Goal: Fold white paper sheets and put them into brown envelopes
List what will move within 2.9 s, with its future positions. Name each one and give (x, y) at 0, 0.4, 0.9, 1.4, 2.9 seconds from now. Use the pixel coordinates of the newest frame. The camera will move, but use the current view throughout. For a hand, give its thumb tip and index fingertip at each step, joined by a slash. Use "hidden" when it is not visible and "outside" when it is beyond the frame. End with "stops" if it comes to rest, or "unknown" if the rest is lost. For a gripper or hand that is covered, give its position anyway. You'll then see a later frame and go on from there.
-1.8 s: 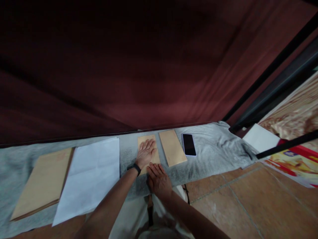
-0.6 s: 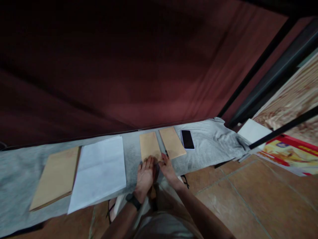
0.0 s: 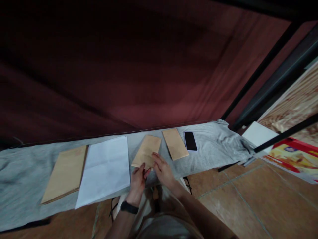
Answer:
brown envelope: (147, 152) (148, 155) (148, 156) (148, 155) (170, 146)
right hand: (155, 164)/(150, 156) (147, 169)/(143, 164) (147, 149)/(146, 143) (147, 174)/(144, 166) (178, 157)/(179, 161)

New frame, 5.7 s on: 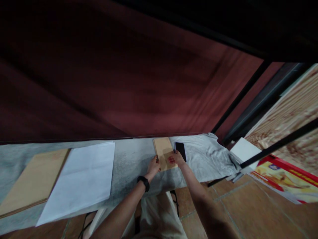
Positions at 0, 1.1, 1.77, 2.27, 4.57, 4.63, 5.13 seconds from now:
white paper sheet: (83, 179) (83, 179) (84, 177) (92, 177) (136, 169) (136, 170) (136, 172)
left hand: (162, 161)/(161, 158) (159, 161)/(160, 156) (107, 201)/(101, 188) (103, 201)/(111, 190) (129, 200)/(133, 183) (128, 201)/(134, 185) (125, 206)/(134, 200)
right hand: (169, 151)/(171, 151) (168, 154)/(169, 153) (155, 184)/(149, 176) (155, 184)/(150, 176) unknown

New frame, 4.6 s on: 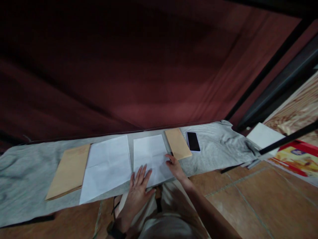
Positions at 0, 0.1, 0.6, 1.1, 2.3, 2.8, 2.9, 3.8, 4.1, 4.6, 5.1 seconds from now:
left hand: (149, 186)/(150, 172) (148, 186)/(152, 173) (146, 191)/(154, 186) (140, 181)/(141, 179) (137, 161)/(136, 165) (137, 158)/(135, 161) (137, 158)/(135, 160) (138, 159)/(135, 161) (147, 157)/(146, 152) (146, 160)/(143, 152) (150, 158)/(149, 150)

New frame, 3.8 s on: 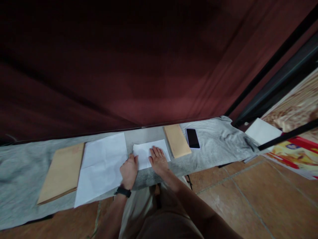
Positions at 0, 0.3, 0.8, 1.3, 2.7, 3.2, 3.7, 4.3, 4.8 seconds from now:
left hand: (136, 157)/(133, 159) (145, 155)/(144, 149) (144, 158)/(141, 150) (148, 155)/(146, 148) (146, 157)/(142, 148) (146, 157)/(141, 148) (154, 172)/(154, 162) (151, 172)/(147, 161) (146, 172)/(139, 162)
right hand: (149, 158)/(150, 150) (150, 158)/(150, 150) (152, 157)/(151, 150) (151, 152)/(150, 145) (151, 157)/(151, 149) (159, 160)/(160, 150) (154, 166)/(152, 157) (157, 168)/(158, 157) (161, 168)/(163, 157)

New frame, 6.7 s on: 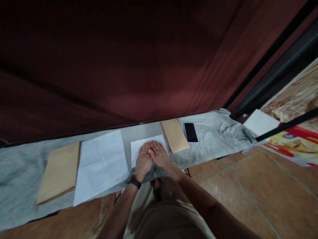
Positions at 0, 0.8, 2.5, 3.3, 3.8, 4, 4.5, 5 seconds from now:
white paper sheet: (149, 150) (149, 150) (148, 150) (152, 141) (150, 151) stops
left hand: (150, 154)/(150, 145) (143, 151)/(139, 143) (138, 156)/(131, 149) (146, 155)/(145, 152) (137, 157)/(134, 149) (136, 157)/(131, 148) (135, 156)/(131, 147) (155, 165)/(151, 155)
right hand: (150, 151)/(150, 144) (153, 147)/(157, 139) (155, 158)/(158, 148) (162, 146)/(156, 144) (155, 162)/(152, 165) (155, 161)/(152, 164) (151, 166)/(148, 157) (152, 166)/(148, 157)

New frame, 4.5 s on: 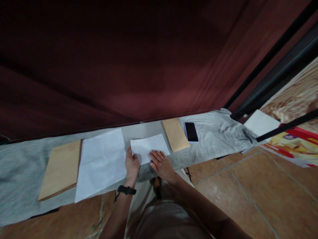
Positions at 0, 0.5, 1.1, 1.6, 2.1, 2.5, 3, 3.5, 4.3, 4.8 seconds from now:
left hand: (135, 154)/(131, 146) (155, 164)/(151, 154) (153, 167)/(144, 156) (151, 168)/(140, 158) (150, 166)/(141, 156) (151, 161)/(151, 151) (148, 158)/(143, 149) (144, 159)/(138, 150) (148, 153)/(147, 144) (145, 152)/(141, 144)
right hand: (151, 164)/(149, 156) (152, 164)/(149, 155) (157, 163)/(157, 152) (160, 163)/(161, 152) (161, 161)/(162, 151) (152, 158)/(151, 150) (153, 155)/(156, 145) (157, 155)/(160, 145) (149, 150)/(149, 144) (153, 147)/(156, 140)

